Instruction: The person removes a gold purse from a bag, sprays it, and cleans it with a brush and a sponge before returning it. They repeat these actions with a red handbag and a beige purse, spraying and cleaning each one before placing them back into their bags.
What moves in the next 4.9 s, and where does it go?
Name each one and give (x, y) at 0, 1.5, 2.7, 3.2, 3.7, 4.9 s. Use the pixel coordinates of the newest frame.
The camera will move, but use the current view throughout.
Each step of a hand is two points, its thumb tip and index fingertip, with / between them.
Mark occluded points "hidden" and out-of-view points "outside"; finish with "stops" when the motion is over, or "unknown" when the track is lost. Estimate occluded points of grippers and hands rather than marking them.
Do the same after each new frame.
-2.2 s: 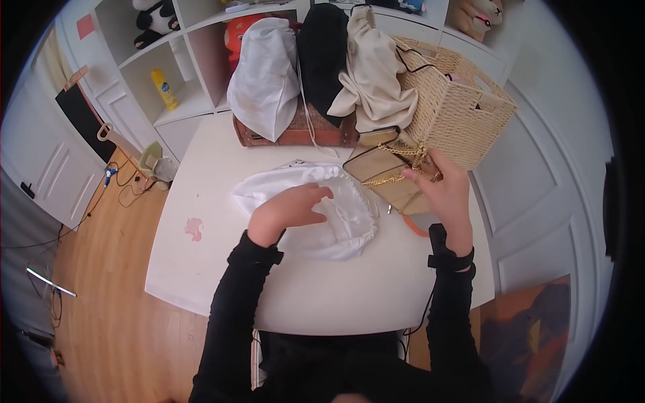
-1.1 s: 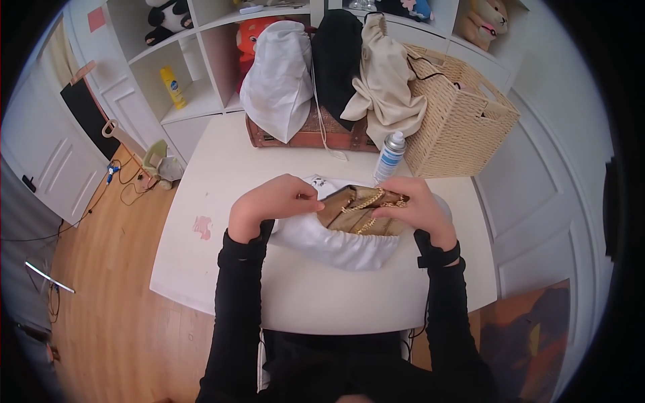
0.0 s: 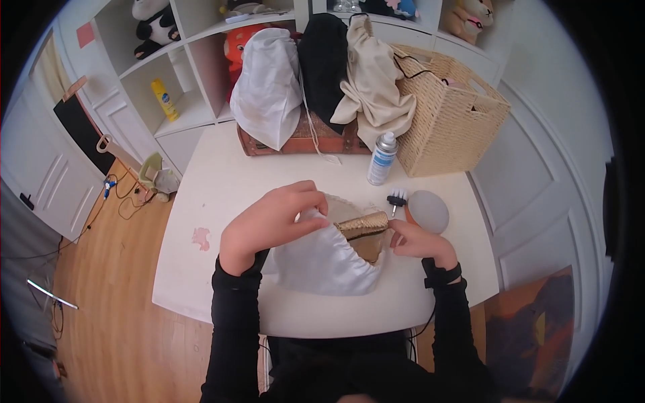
small white drawstring bag: (324, 252) (364, 241) (370, 246) (210, 199) (239, 132) (239, 132)
large white satin drawstring bag: (266, 88) (266, 88) (266, 88) (266, 88) (266, 88) (264, 191)
left hand: (321, 229)/(318, 216) (298, 216)/(314, 198) (347, 268)/(362, 234) (193, 213)/(187, 194) (259, 82)/(233, 59) (249, 267)/(231, 235)
right hand: (394, 248)/(383, 228) (469, 236)/(457, 250) (391, 240)/(383, 220) (404, 254)/(401, 245) (395, 256)/(395, 252) (392, 248)/(391, 245)

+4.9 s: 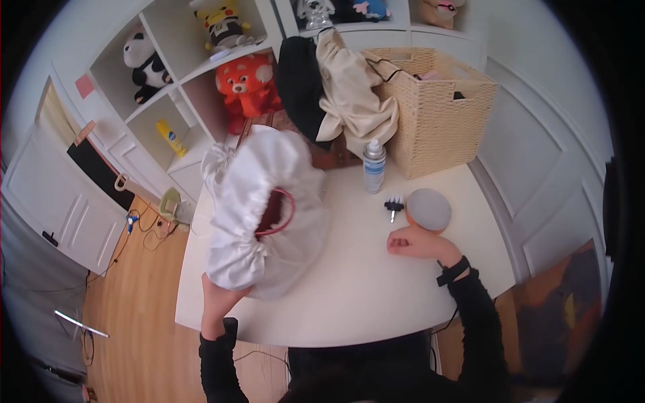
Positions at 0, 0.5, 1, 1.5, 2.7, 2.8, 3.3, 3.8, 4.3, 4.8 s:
large white satin drawstring bag: (264, 214) (308, 239) (328, 222) (320, 219) (324, 244) (322, 245) (321, 247) (321, 239) (352, 258) (312, 227)
red leather handbag: (274, 213) (323, 231) (325, 213) (323, 190) (317, 202) (318, 201) (314, 202) (318, 194) (337, 155) (350, 208)
left hand: (253, 283)/(236, 256) (265, 263)/(265, 221) (300, 215)/(306, 180) (224, 205)/(227, 185) (274, 226)/(273, 182) (274, 227)/(273, 183) (275, 227)/(277, 189) (286, 227)/(273, 165) (324, 262)/(327, 215) (281, 214)/(278, 190)
right hand: (392, 253)/(392, 250) (352, 222)/(347, 180) (358, 200)/(357, 171) (440, 152)/(439, 138) (372, 172)/(369, 153) (376, 167)/(373, 150) (359, 207)/(356, 157) (348, 191)/(364, 161) (429, 156)/(430, 139) (424, 172)/(440, 143)

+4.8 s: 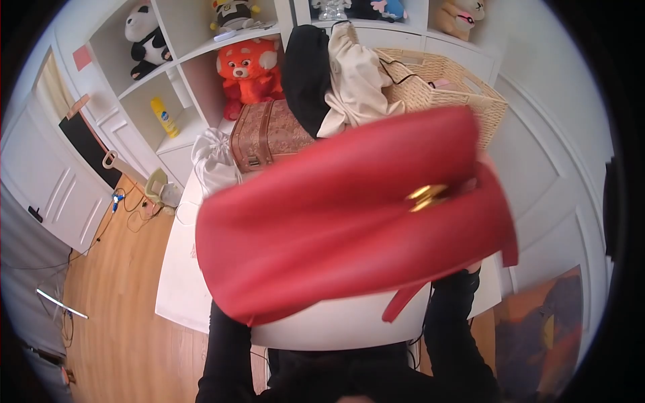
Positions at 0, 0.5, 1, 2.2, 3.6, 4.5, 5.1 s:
large white satin drawstring bag: (305, 227) (266, 192) (261, 183) stops
red leather handbag: (353, 217) (307, 244) (344, 236) (320, 214) (325, 231) (335, 227) (331, 231)
white and blue spray can: (377, 148) (377, 148) (377, 148) (377, 148) (403, 151) (414, 204) (400, 230)
left hand: (271, 209)/(270, 183) (245, 179)/(244, 159) (295, 289)/(313, 226) (260, 223)/(263, 191) (286, 250)/(290, 205) stops
right hand: (435, 187)/(456, 160) (323, 244)/(324, 204) (380, 174)/(382, 162) (378, 196)/(369, 190) (404, 156)/(420, 136) (420, 225)/(420, 196) (408, 240)/(412, 209)

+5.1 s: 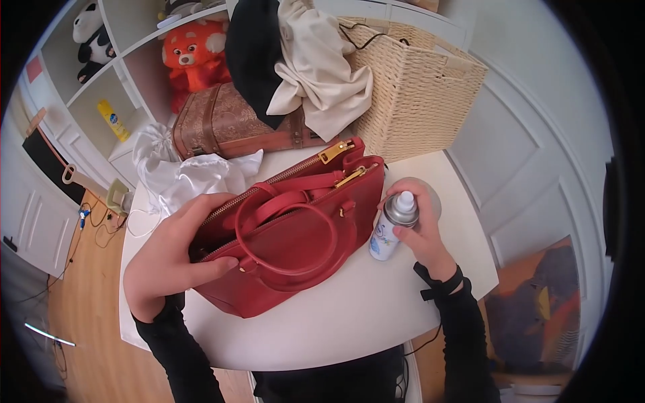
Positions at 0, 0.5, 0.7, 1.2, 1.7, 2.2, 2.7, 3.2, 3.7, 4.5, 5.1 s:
red leather handbag: (288, 232) (289, 230) (289, 230) (289, 231) (285, 232) (286, 232) (284, 231) (277, 237) (277, 241) (272, 252) (255, 259)
white and blue spray can: (393, 227) (400, 241) (403, 239) (383, 250) (380, 250) (376, 247) (391, 251) (392, 248) (391, 247) (393, 240) (383, 235)
right hand: (393, 230)/(394, 191) (419, 227)/(428, 189) (419, 219)/(432, 188) (363, 258)/(396, 237) (371, 248)/(381, 214) (369, 253)/(371, 226) (378, 254)/(405, 205) (383, 245)/(394, 207) (384, 239)/(386, 205) (389, 227)/(392, 192) (383, 216)/(371, 180)

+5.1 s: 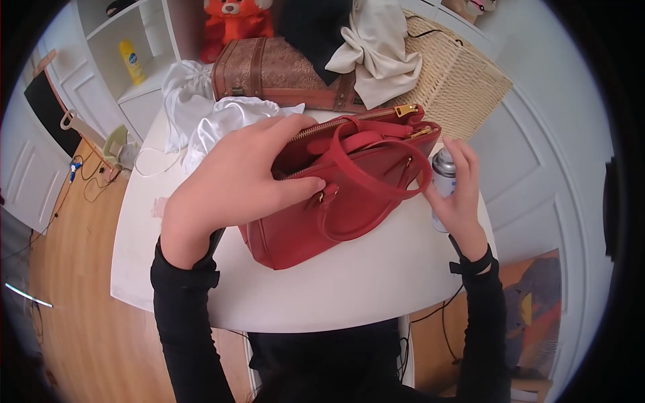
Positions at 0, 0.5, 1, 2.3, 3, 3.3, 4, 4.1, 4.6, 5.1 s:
red leather handbag: (338, 187) (332, 190) (330, 191) (323, 196) (318, 196) (311, 194) (310, 193) (310, 193) (327, 185) (362, 183)
white and blue spray can: (443, 187) (440, 187) (433, 187) (396, 212) (353, 211) (338, 235) (288, 266) (284, 266) (287, 247) (433, 233)
left hand: (307, 183)/(313, 130) (305, 182)/(310, 128) (305, 183)/(310, 129) (309, 183)/(309, 127) (319, 171)/(309, 127) (319, 163)/(305, 126) (317, 164)/(305, 129) (316, 163)/(306, 129) (277, 154)/(297, 136) (306, 208)/(313, 130)
right hand: (435, 176)/(442, 137) (428, 178)/(431, 139) (422, 187)/(425, 158) (390, 217)/(375, 201) (351, 225)/(325, 212) (329, 251)/(301, 245) (289, 285)/(263, 280) (284, 280)/(256, 274) (285, 269)/(256, 262) (425, 239)/(420, 219)

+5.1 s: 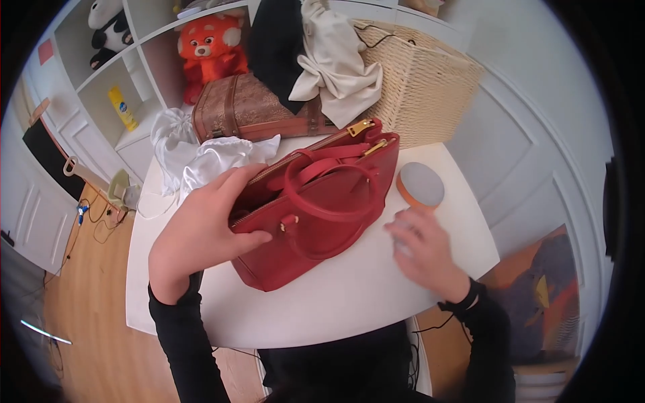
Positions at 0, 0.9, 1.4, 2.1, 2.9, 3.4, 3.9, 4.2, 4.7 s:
red leather handbag: (314, 207) (363, 191) (452, 207) (399, 229) (304, 241) (340, 223) (288, 193) (280, 192) (281, 190)
white and blue spray can: (405, 240) (461, 212) (452, 228) (452, 248) (348, 276) (371, 276) (353, 261) (348, 210) (350, 199)
left hand: (268, 235)/(264, 168) (315, 151)/(326, 124) (450, 202)/(442, 181) (391, 248)/(398, 217) (300, 327)/(290, 289) (297, 305)/(289, 285) (220, 230)/(221, 193) stops
right hand: (400, 246)/(388, 229) (453, 217)/(454, 193) (450, 232)/(444, 213) (442, 250)/(445, 236) (344, 299)/(322, 305) (362, 298)/(341, 306) (319, 278)/(294, 283) (322, 223)/(292, 216) (333, 211)/(310, 200)

